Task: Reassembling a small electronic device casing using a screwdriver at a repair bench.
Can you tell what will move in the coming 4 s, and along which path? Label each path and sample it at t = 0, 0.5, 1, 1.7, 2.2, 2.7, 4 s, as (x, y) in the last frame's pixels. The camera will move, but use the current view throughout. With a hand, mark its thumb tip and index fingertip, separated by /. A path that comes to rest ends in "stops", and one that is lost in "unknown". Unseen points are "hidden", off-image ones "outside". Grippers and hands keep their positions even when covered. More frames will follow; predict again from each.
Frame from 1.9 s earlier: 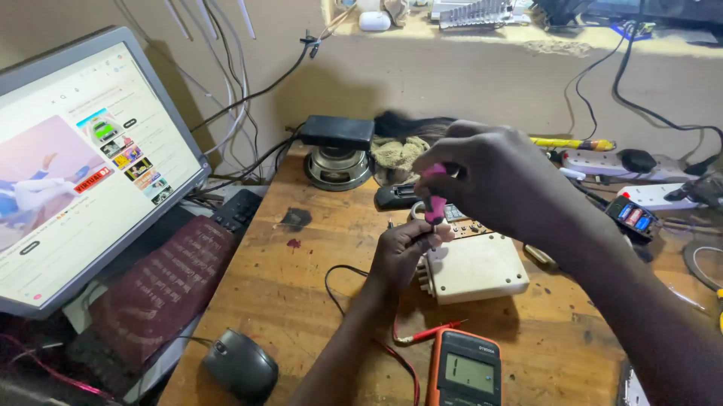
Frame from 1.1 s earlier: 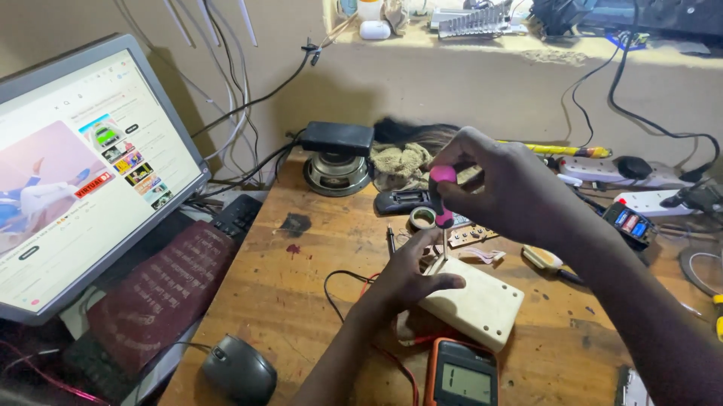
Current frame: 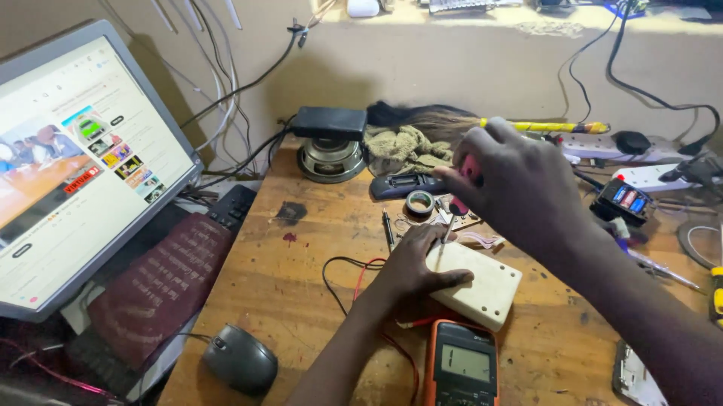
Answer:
pink and black screwdriver: (461, 197) (472, 198) (455, 189) (700, 331) (646, 373) (636, 373) (542, 306)
left hand: (468, 277)/(454, 240) (472, 277)/(454, 243) (473, 271)/(445, 233) (408, 235)/(412, 230) (466, 253)/(467, 242) (480, 311)/(472, 239) (470, 305)/(466, 236)
right hand: (437, 176)/(469, 164) (461, 176)/(497, 159) (430, 188)/(463, 164) (671, 343)/(656, 333) (627, 387)/(622, 371) (626, 381)/(633, 385) (515, 312)/(510, 311)

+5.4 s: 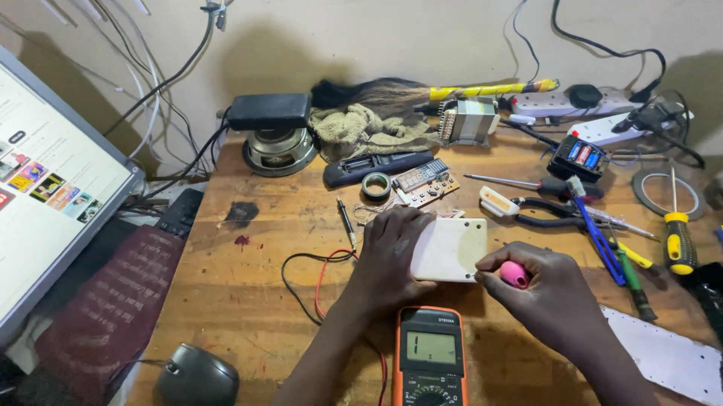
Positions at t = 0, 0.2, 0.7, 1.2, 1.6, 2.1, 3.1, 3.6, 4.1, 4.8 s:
pink and black screwdriver: (514, 274) (511, 279) (490, 281) (593, 254) (531, 232) (530, 231) (511, 226) (513, 219) stops
white plastic device casing: (444, 249) (445, 249) (443, 248) (437, 242) (438, 242) (439, 242) (441, 242) (428, 239) (429, 240) (437, 242)
left hand: (438, 287)/(429, 215) (439, 285)/(428, 218) (436, 286)/(428, 217) (436, 280)/(420, 213) (435, 280)/(418, 214) (433, 282)/(419, 214) (434, 281)/(419, 212) (503, 271)/(490, 240) (491, 262)/(504, 243) (503, 265)/(481, 241)
right hand: (483, 275)/(482, 275) (486, 283)/(479, 280) (473, 287)/(468, 279) (607, 211)/(618, 193) (531, 206)/(546, 200) (534, 202)/(545, 199) (501, 209)/(501, 203) (489, 222)/(493, 190) (538, 224)/(501, 201) (503, 218)/(519, 172)

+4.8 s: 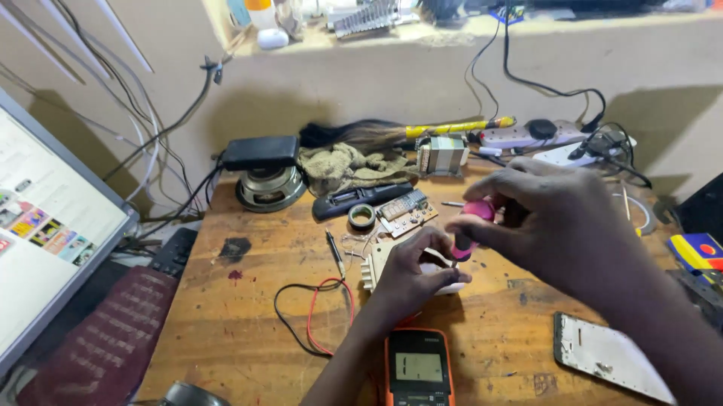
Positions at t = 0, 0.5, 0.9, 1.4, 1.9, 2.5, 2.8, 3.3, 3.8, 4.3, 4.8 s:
pink and black screwdriver: (469, 231) (478, 232) (469, 236) (488, 236) (491, 238) (492, 243) (476, 242) (471, 242) (472, 239) stops
left hand: (470, 277)/(451, 257) (452, 273)/(466, 258) (457, 272)/(454, 266) (454, 274)/(463, 267) (464, 279)/(458, 273) (465, 278)/(465, 275) (462, 280)/(465, 271) stops
right hand: (460, 233)/(470, 195) (471, 246)/(477, 206) (484, 242)/(455, 214) (499, 239)/(473, 207) (476, 250)/(478, 200) (500, 253)/(487, 209) (479, 242)/(477, 215) (455, 249)/(482, 216) (472, 257)/(478, 215) (473, 251)/(465, 210) (477, 254)/(473, 209)

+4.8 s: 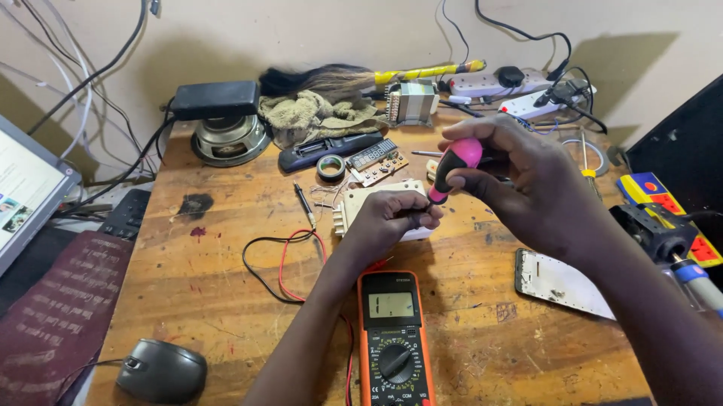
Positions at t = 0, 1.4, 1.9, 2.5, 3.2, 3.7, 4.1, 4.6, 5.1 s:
pink and black screwdriver: (451, 171) (445, 177) (451, 172) (522, 148) (465, 215) (499, 213) (482, 202) (488, 194) (485, 197)
white plastic device casing: (385, 211) (385, 212) (394, 211) (400, 209) (373, 183) (431, 219) stops
left hand: (430, 219)/(440, 213) (433, 224)/(439, 216) (432, 225)/(441, 217) (401, 249)/(386, 178) (329, 174)/(389, 171) (432, 258)/(414, 187) (321, 199)/(336, 192) (317, 206)/(315, 205) (410, 201)/(414, 194)
right hand: (451, 184)/(447, 140) (446, 183)/(438, 145) (446, 187)/(456, 140) (551, 115)/(551, 85) (464, 176)/(449, 165) (470, 184)/(460, 177) (448, 203)/(455, 186) (458, 192)/(470, 178) (464, 203)/(465, 183)

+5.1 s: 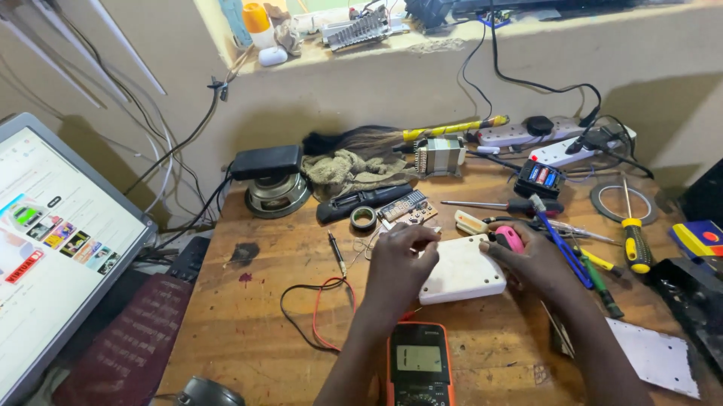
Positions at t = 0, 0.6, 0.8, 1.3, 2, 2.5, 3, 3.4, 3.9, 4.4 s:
pink and black screwdriver: (512, 244) (513, 241) (550, 220) (521, 175) (502, 184) (491, 172) (518, 162) (528, 155) (546, 145) (556, 144)
left hand: (433, 248)/(438, 241) (471, 241)/(476, 237) (459, 245)/(473, 224) (460, 243)/(473, 240) (462, 241)/(470, 235) (459, 242)/(467, 226) (460, 243)/(468, 236) (471, 239)/(475, 234) (474, 244)/(477, 241) (473, 240)/(471, 236)
right hand: (489, 249)/(491, 230) (483, 245)/(490, 226) (539, 193)/(530, 178) (526, 152)/(522, 130) (497, 171)/(491, 154) (490, 154)/(471, 144) (525, 138)/(513, 124) (532, 125)/(520, 116) (552, 117)/(539, 107) (565, 112)/(551, 106)

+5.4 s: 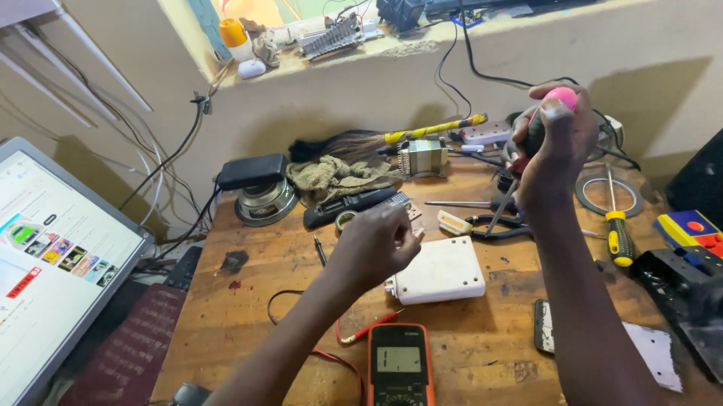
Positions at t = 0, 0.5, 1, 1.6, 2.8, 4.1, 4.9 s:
pink and black screwdriver: (537, 133) (506, 145) (455, 166) (387, 224) (369, 240) (358, 257) (389, 251)
left hand: (410, 239)/(401, 243) (400, 288)/(397, 292) (400, 303)/(398, 297) (407, 307)/(392, 263) (411, 310)/(395, 268) (394, 280)/(408, 284) (402, 281)/(415, 282)
right hand: (547, 107)/(534, 101) (514, 115)/(502, 113) (455, 138)/(443, 132) (380, 213)/(376, 208) (360, 246)/(350, 246) (366, 250)/(344, 236) (363, 232)/(404, 232)

